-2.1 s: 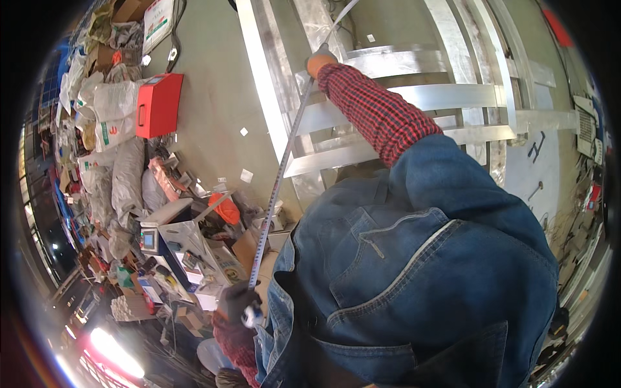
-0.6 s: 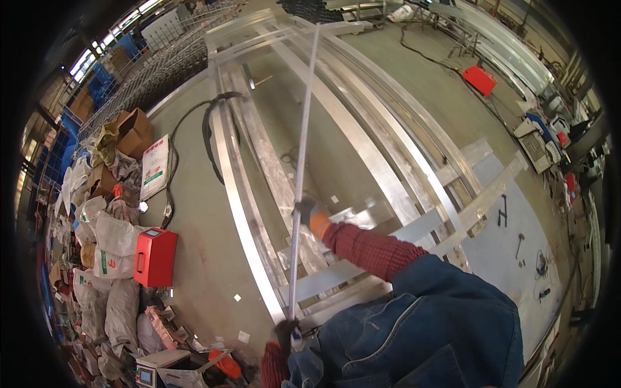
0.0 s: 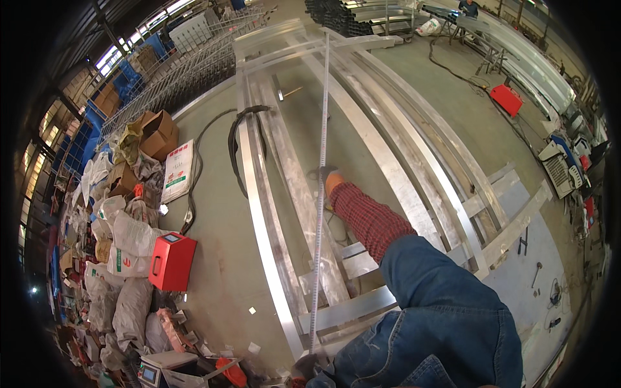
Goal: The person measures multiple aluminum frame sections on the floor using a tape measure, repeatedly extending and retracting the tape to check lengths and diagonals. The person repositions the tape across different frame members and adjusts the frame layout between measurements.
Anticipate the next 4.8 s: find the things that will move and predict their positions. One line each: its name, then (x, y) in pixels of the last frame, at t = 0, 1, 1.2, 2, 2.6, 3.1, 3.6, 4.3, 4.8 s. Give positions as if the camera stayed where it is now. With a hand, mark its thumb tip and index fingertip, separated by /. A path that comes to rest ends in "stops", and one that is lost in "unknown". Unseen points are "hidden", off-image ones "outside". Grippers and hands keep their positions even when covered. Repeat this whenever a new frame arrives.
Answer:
tape measure: (312, 361) (316, 352) (317, 353) (299, 371) (304, 369) stops
left hand: (318, 357)/(316, 355) (320, 348)/(320, 347) (319, 350)/(320, 351) (299, 364)/(300, 366) (300, 361)/(301, 354) stops
right hand: (322, 166)/(316, 173) (320, 177)/(323, 178) (321, 178)/(324, 179) (337, 281)/(336, 280) (324, 347)/(315, 332) (332, 349)/(317, 331) stops

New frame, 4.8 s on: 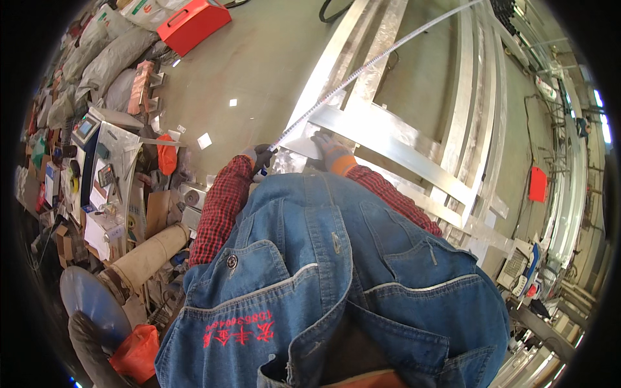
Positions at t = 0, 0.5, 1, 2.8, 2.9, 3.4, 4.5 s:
tape measure: (262, 168) (259, 163) (247, 153) (240, 171) (242, 171) (251, 187) (221, 129)
short flat aluminum bar: (400, 152) (404, 155) (416, 158) (429, 106) (427, 102) (414, 101) (429, 107)
left hand: (271, 153)/(274, 151) (265, 154)/(269, 152) (251, 152)/(256, 147) (249, 160)/(251, 156) (249, 162)/(251, 159) (261, 176)/(259, 178) (236, 108)/(242, 109)
right hand: (309, 162)/(312, 137) (377, 150)/(382, 125) (387, 149)/(383, 125) (401, 112)/(392, 103) (400, 110)/(390, 102) (392, 108)/(382, 102) (293, 120)/(308, 109)

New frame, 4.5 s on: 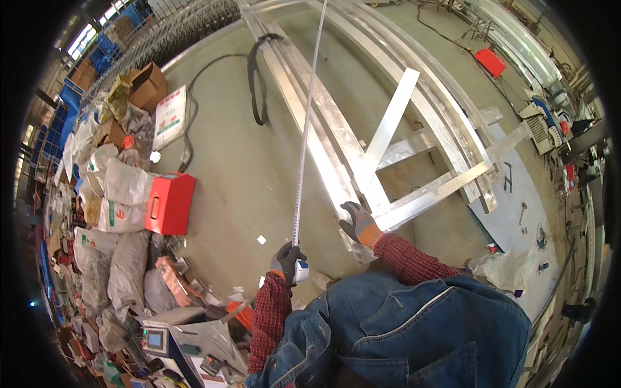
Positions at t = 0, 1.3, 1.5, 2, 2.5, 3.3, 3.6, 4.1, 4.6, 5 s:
tape measure: (300, 270) (183, 158) (184, 131) (183, 79) (193, 49) (208, 25) (211, 19) (225, 11) (244, 12) (244, 15)
short flat aluminum bar: hidden (288, 3) (288, 3) (288, 3) (288, 3) outside outside stops
left hand: (298, 247)/(299, 244) (191, 166)/(197, 166) (188, 138)/(193, 139) (190, 70)/(194, 73) (199, 44)/(200, 47) (211, 22)/(212, 25) (214, 18)/(215, 20) (230, 8)/(231, 11) (247, 11)/(248, 15) (251, 23)/(251, 27)
right hand: (342, 221)/(343, 204) (216, 81)/(215, 86) (212, 76)/(213, 79) (208, 52)/(209, 54) (274, 23)/(279, 26) (259, 3)/(262, 9) (257, 2)/(260, 9) (253, 6)/(253, 8) (267, 12)/(267, 13) (322, 38)/(323, 39)

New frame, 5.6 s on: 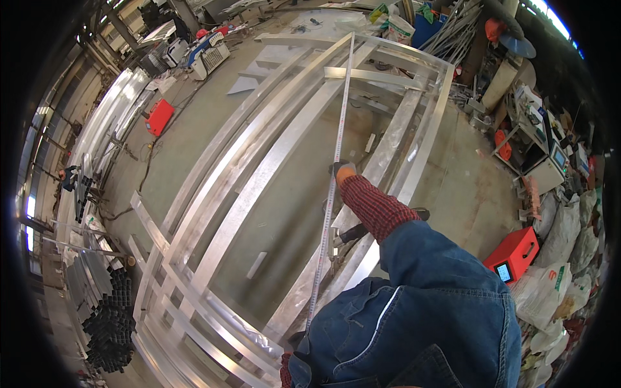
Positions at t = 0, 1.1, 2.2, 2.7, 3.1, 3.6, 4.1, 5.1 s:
tape measure: (305, 339) (300, 367) (291, 383) stops
left hand: (305, 326)/(308, 325) (303, 362)/(305, 360) (287, 374)/(289, 371) (288, 374)/(290, 369) (289, 375)/(292, 371) stops
right hand: (335, 162)/(332, 161) (333, 195)/(334, 192) (311, 329)/(306, 324) (310, 328)/(307, 323) (310, 327)/(308, 322) (310, 328)/(308, 322) (310, 328)/(307, 324) (316, 325)/(309, 320)

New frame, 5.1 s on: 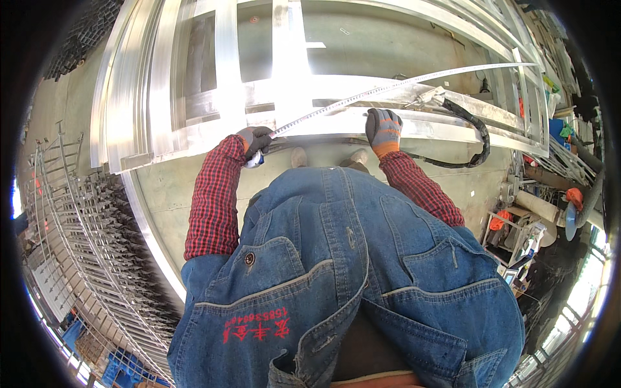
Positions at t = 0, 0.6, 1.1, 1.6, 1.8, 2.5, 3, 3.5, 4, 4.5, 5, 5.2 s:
tape measure: (255, 156) (260, 188) (364, 191) (450, 198) (477, 216) (515, 200) (520, 172) (510, 156) (506, 150) (509, 149) stops
left hand: (272, 138)/(271, 143) (276, 175)/(278, 176) (391, 178)/(388, 178) (453, 182)/(446, 179) (477, 175)/(468, 172) (494, 124)/(491, 125) (494, 121)/(492, 122) (488, 113)/(488, 116) (477, 106)/(474, 107) (484, 109)/(484, 110) stops
right hand: (371, 121)/(371, 111) (403, 99)/(397, 98) (421, 124)/(415, 123) (469, 181)/(463, 178) (484, 197)/(477, 195) (510, 205)/(507, 199) (515, 174)/(510, 171) (516, 166)/(512, 163) stops

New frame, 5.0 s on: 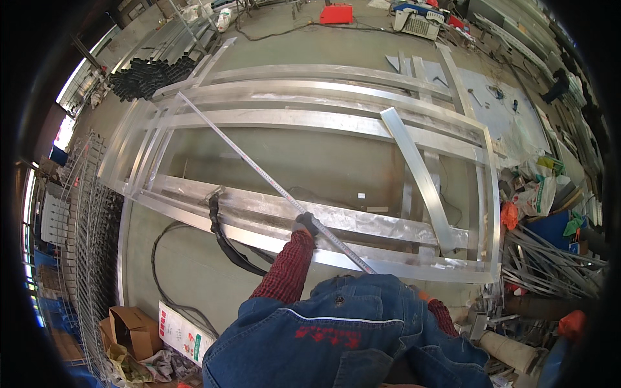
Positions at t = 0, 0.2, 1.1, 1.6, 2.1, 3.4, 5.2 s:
tape measure: (374, 273) (378, 275) (406, 281) (407, 280) (407, 280) (384, 274) (414, 297)
left hand: (309, 212)/(314, 214) (307, 209)/(311, 211) (303, 199)/(305, 202) (302, 199)/(306, 202) (304, 199)/(307, 202) (307, 205)/(310, 208) (303, 209)/(304, 210)
right hand: (402, 293)/(400, 291) (404, 294)/(402, 292) (400, 287)/(398, 285) (401, 286)/(400, 285) (401, 285)/(399, 284) (405, 289)/(404, 288) (418, 299)/(416, 300)

